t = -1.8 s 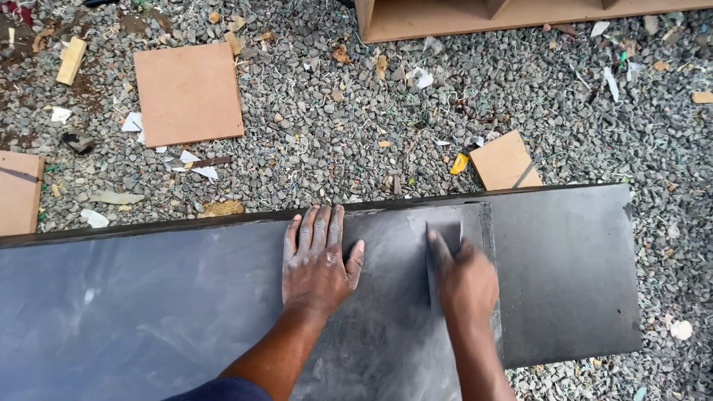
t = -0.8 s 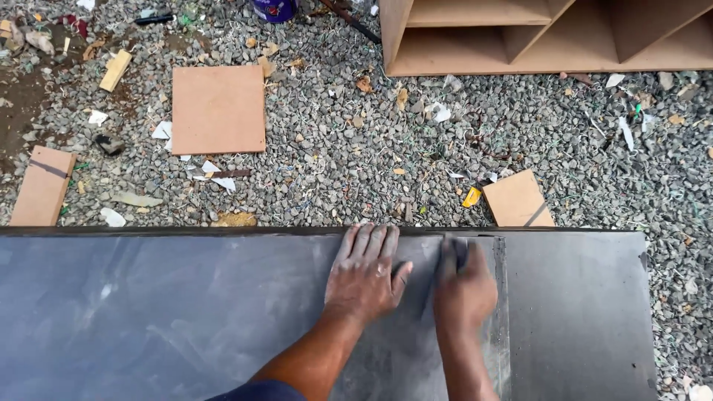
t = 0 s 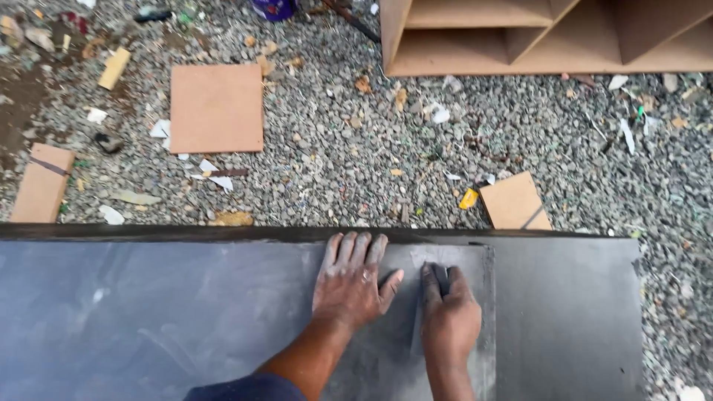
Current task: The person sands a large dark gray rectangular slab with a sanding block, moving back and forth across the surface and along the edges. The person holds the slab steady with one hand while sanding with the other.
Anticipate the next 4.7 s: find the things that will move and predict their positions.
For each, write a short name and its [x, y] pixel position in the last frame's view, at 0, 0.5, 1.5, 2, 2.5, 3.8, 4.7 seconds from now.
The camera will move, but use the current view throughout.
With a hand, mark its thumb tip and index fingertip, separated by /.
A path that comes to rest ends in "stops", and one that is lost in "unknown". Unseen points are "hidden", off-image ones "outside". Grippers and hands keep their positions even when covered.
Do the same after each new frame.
folded gray sandpaper: [432, 299] [436, 332] [428, 325] [423, 280] [423, 336] [441, 285] [437, 277]
right hand: [427, 269]/[448, 271] [433, 299]/[438, 309] [429, 294]/[439, 307] [423, 246]/[432, 263] [422, 299]/[429, 317] [440, 253]/[454, 281] [421, 248]/[450, 236]

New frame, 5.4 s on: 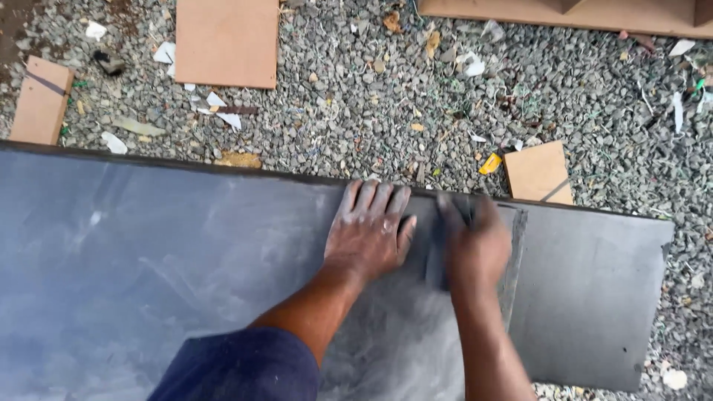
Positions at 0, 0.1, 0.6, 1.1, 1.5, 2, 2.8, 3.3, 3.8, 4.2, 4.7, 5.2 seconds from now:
folded gray sandpaper: [448, 239] [448, 246] [462, 293] [447, 255] [444, 269] [452, 273] [445, 247] [440, 304] [451, 247] [438, 266] [458, 261] [459, 256]
right hand: [438, 199]/[459, 212] [436, 207]/[467, 202] [462, 251]/[466, 262] [438, 212]/[464, 242] [443, 222]/[462, 244] [446, 232]/[466, 253] [452, 200]/[463, 224] [447, 259]/[454, 284] [445, 203]/[464, 221] [438, 215]/[452, 236] [460, 219]/[474, 237] [458, 213]/[475, 231]

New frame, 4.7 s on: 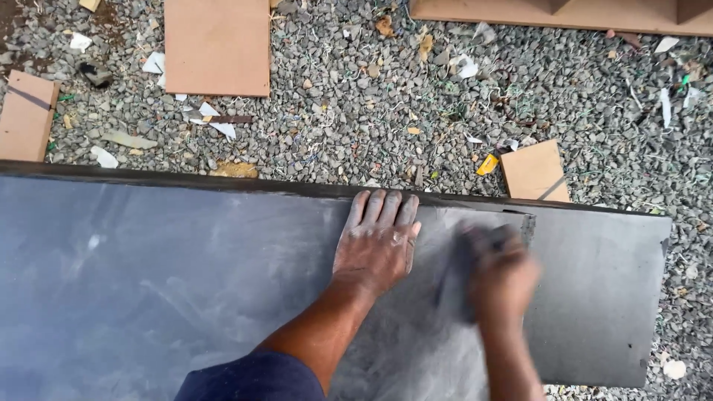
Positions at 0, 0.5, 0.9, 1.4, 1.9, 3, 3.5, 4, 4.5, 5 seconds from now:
folded gray sandpaper: [468, 271] [469, 265] [442, 273] [474, 261] [443, 299] [447, 270] [452, 272] [422, 257] [492, 263] [495, 261]
left hand: [418, 227]/[411, 200] [420, 228]/[413, 201] [431, 233]/[412, 199] [433, 234]/[412, 197] [430, 232]/[413, 197] [434, 241]/[415, 197] [427, 239]/[413, 194] [413, 184]/[377, 213] [420, 214]/[396, 194] [449, 224]/[422, 197]
right hand: [468, 228]/[483, 245] [467, 222]/[484, 240] [444, 236]/[466, 231] [483, 226]/[504, 233] [418, 323]/[432, 285] [409, 279]/[447, 240] [411, 278]/[457, 237] [375, 262]/[415, 218] [445, 256]/[499, 225] [448, 254]/[501, 222]

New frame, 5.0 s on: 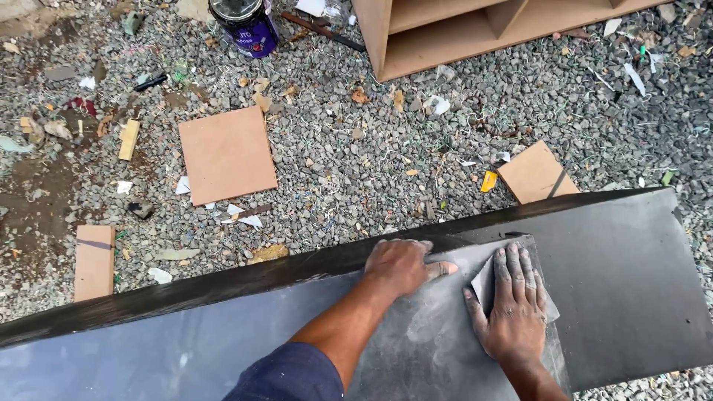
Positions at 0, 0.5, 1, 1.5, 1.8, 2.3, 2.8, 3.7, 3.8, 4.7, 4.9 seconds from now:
folded gray sandpaper: [508, 286] [509, 284] [509, 285] [510, 284] [510, 283] [510, 293] [475, 290] [472, 312] [465, 311] [479, 341] [459, 275]
left hand: [458, 266]/[430, 244] [454, 255]/[461, 242] [465, 249]/[460, 238] [444, 308]/[429, 267] [438, 311]/[430, 273] [422, 288]/[374, 261] [390, 280]/[376, 263] [413, 280]/[375, 257] [418, 284]/[383, 254] [433, 299]/[422, 262] [431, 296]/[423, 262]
right hand: [467, 291]/[501, 251] [468, 289]/[500, 251] [468, 289]/[501, 251] [467, 289]/[501, 251] [468, 290]/[501, 251] [474, 288]/[531, 263] [448, 316]/[458, 264] [441, 330]/[479, 281] [443, 328]/[476, 281] [457, 363]/[491, 310] [436, 298]/[466, 251]

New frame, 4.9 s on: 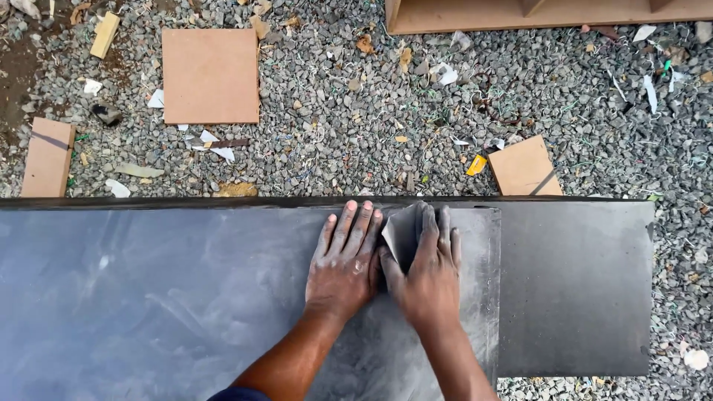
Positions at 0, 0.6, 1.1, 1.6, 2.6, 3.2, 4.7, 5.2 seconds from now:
folded gray sandpaper: [413, 234] [422, 279] [426, 247] [403, 296] [486, 250] [513, 233] [463, 213] [498, 191]
left hand: [380, 250]/[379, 212] [380, 249]/[379, 209] [381, 248]/[380, 209] [373, 246]/[378, 211] [420, 267]/[426, 229] [474, 213]/[468, 211] [461, 223]/[424, 199] [450, 216]/[423, 198]
right hand: [385, 253]/[427, 211] [393, 295]/[434, 249] [391, 262]/[442, 221] [387, 324]/[404, 262] [449, 250]/[494, 219] [506, 239]/[489, 234] [502, 228]/[474, 227] [521, 197]/[510, 178]

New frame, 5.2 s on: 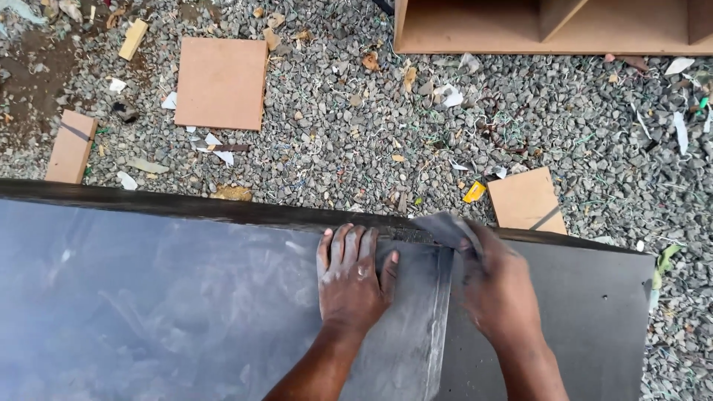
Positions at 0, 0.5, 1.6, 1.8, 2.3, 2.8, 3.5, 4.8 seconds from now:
folded gray sandpaper: [446, 232] [452, 330] [461, 273] [456, 332] [463, 265] [459, 325] [462, 307] [460, 309]
left hand: [393, 253]/[373, 230] [422, 258]/[419, 234] [429, 251]/[419, 244] [426, 254]/[418, 240] [422, 250]/[419, 239] [420, 250]/[419, 245] [422, 246]/[421, 241] [430, 254]/[418, 243]
right hand: [465, 242]/[461, 219] [440, 313]/[443, 321] [443, 258]/[452, 271] [438, 313]/[443, 319] [445, 248]/[450, 258] [442, 304]/[444, 327] [444, 290]/[450, 297] [444, 290]/[443, 307]

